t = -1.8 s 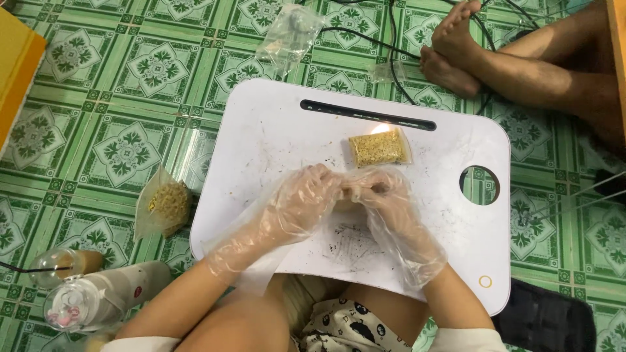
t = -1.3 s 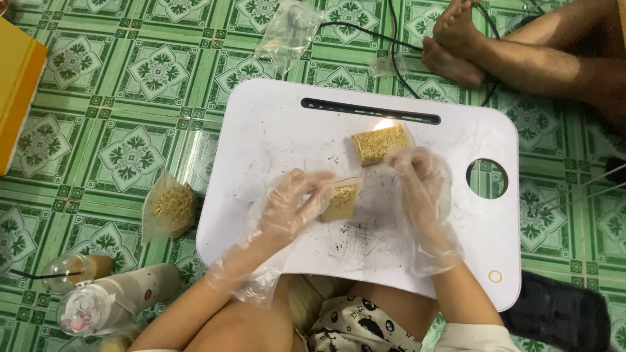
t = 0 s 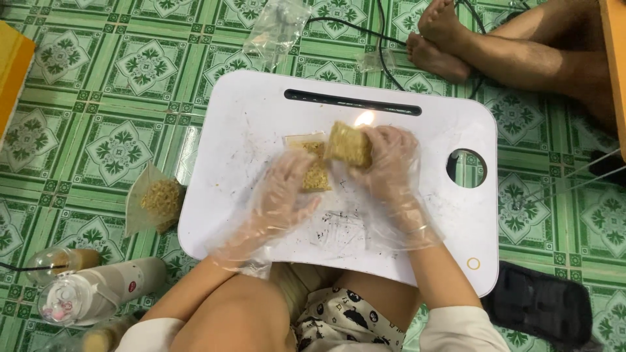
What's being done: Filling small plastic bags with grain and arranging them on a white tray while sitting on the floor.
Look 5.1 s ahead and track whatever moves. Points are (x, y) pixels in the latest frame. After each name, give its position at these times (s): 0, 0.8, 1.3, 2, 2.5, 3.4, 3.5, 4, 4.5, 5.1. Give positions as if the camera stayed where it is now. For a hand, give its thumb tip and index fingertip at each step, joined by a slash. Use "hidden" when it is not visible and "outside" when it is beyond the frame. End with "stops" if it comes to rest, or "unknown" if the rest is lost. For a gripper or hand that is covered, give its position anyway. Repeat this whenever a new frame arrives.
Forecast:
small zip bag of grain: (309, 164) (328, 151) stops
small zip bag of grain: (349, 145) (321, 172) (314, 180) (330, 191) (335, 196) (344, 197) stops
left hand: (325, 192)/(318, 154) (329, 201)/(315, 169) (330, 193)/(324, 174) (320, 194)/(321, 184) (309, 199)/(307, 191) (299, 149)/(267, 104) (328, 115)/(274, 55) (513, 107)/outside (476, 173)/(506, 26) outside
right hand: (343, 167)/(358, 134) (340, 160)/(355, 128) (331, 176)/(330, 185) (325, 194)/(327, 191) (349, 194)/(358, 192) (345, 165)/(364, 137) (332, 187)/(350, 150) (308, 221)/(327, 182) (293, 232)/(296, 253) (319, 224)/(328, 164)

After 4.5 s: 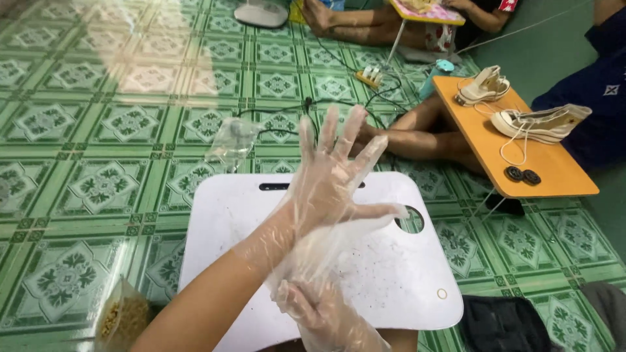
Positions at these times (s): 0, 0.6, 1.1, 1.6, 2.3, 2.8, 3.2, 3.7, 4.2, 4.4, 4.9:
left hand: (398, 216)/(388, 134) (248, 125)/(279, 72) (276, 143)/(347, 100) (303, 152)/(327, 116) (405, 274)/(394, 282) (391, 280)/(383, 298) (406, 298)/(398, 312) (418, 300)/(401, 318) (397, 292)/(377, 311) (385, 298)/(367, 310) (346, 261)/(339, 224)
right hand: (281, 289)/(284, 311) (306, 269)/(300, 228) (280, 300)/(299, 316) (392, 231)/(357, 186) (456, 192)/(434, 147) (439, 203)/(373, 156) (428, 197)/(387, 158) (413, 191)/(397, 153) (382, 188)/(390, 166) (386, 186)/(390, 172) (395, 186)/(395, 174)

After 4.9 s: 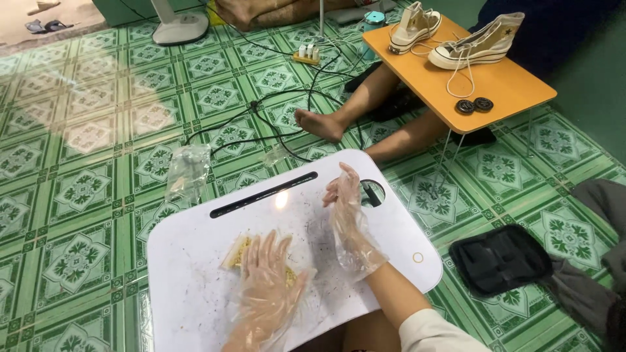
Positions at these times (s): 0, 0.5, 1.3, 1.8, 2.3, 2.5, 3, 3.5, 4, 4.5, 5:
right hand: (343, 176)/(342, 164) (342, 177)/(336, 169) (343, 177)/(330, 173) (339, 179)/(325, 175) (342, 178)/(326, 176) (341, 177)/(325, 175) (339, 178)/(324, 177) (338, 178)/(321, 179) stops

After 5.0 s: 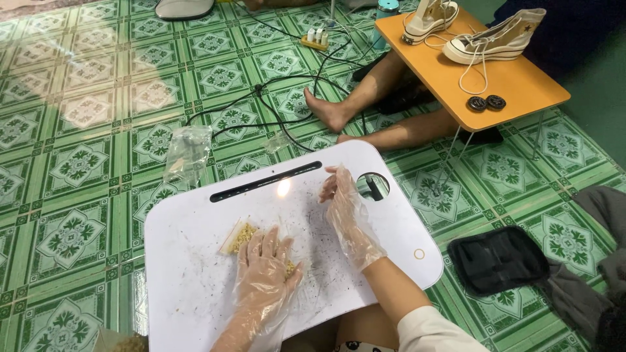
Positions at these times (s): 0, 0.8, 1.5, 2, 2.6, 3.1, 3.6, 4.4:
small zip bag of grain: (290, 268) (277, 269) (271, 227) (284, 226) (268, 242) (254, 256) (254, 253) (283, 221)
left hand: (301, 264)/(289, 238) (284, 268)/(263, 239) (275, 228)/(270, 218) (275, 224)/(281, 216) (231, 219)/(223, 207) (262, 265)/(245, 239) (267, 265)/(238, 231) (260, 265)/(247, 235)
right hand: (342, 170)/(327, 170) (338, 174)/(324, 175) (253, 257)/(255, 213) (267, 241)/(267, 229) (250, 233)/(252, 224) (259, 249)/(258, 239) (255, 235)/(254, 229) (275, 212)/(278, 199)

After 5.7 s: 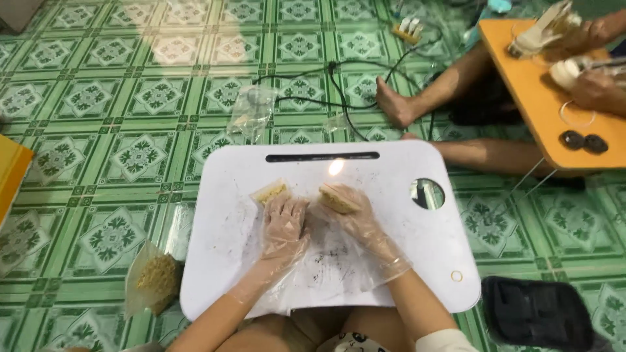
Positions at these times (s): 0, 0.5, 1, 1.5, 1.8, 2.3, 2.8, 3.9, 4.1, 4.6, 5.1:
small zip bag of grain: (337, 200) (339, 194) (342, 192) (325, 204) (314, 221) (328, 197) (319, 219) (314, 222) (318, 211) (302, 225) (312, 212)
left hand: (309, 223)/(298, 193) (312, 231)/(307, 199) (311, 233)/(306, 202) (316, 231)/(310, 196) (319, 229)/(320, 210) (315, 227)/(320, 211) (318, 230)/(327, 211) (313, 236)/(318, 222) (312, 234)/(315, 226) (324, 240)/(313, 238) (325, 239)/(321, 220)
right hand: (326, 206)/(323, 195) (327, 207)/(334, 190) (336, 193)/(339, 184) (309, 207)/(307, 196) (302, 210)/(298, 201) (317, 193)/(315, 180) (307, 202)/(298, 201) (310, 216)/(306, 201) (316, 205)/(313, 186) (309, 206)/(326, 184) (289, 240)/(301, 183)

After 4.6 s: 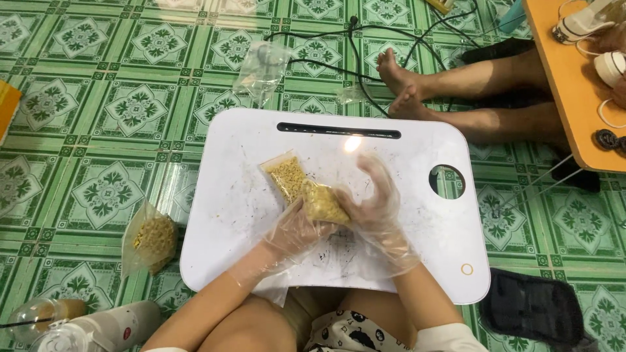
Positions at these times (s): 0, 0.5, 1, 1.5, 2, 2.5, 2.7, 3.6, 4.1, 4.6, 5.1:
small zip bag of grain: (324, 202) (334, 189) (338, 201) (340, 201) (339, 200) (339, 199) (341, 198) stops
left hand: (347, 221)/(333, 217) (341, 218)/(339, 198) (341, 220)/(327, 224) (342, 221)/(335, 221) (344, 220)/(333, 226) (340, 213)/(326, 225) (338, 214)/(328, 223) (336, 219)/(338, 217) (337, 219)/(339, 216) (337, 218)/(339, 218) (335, 216)/(334, 217)
right hand: (332, 183)/(354, 162) (310, 217)/(326, 158) (341, 182)/(322, 177) (338, 186)/(329, 162) (337, 186)/(330, 167) (337, 181)/(330, 160) (337, 182)/(330, 161) (326, 199)/(329, 169) (327, 206)/(326, 166) (322, 202)/(326, 165) (327, 195)/(320, 165)

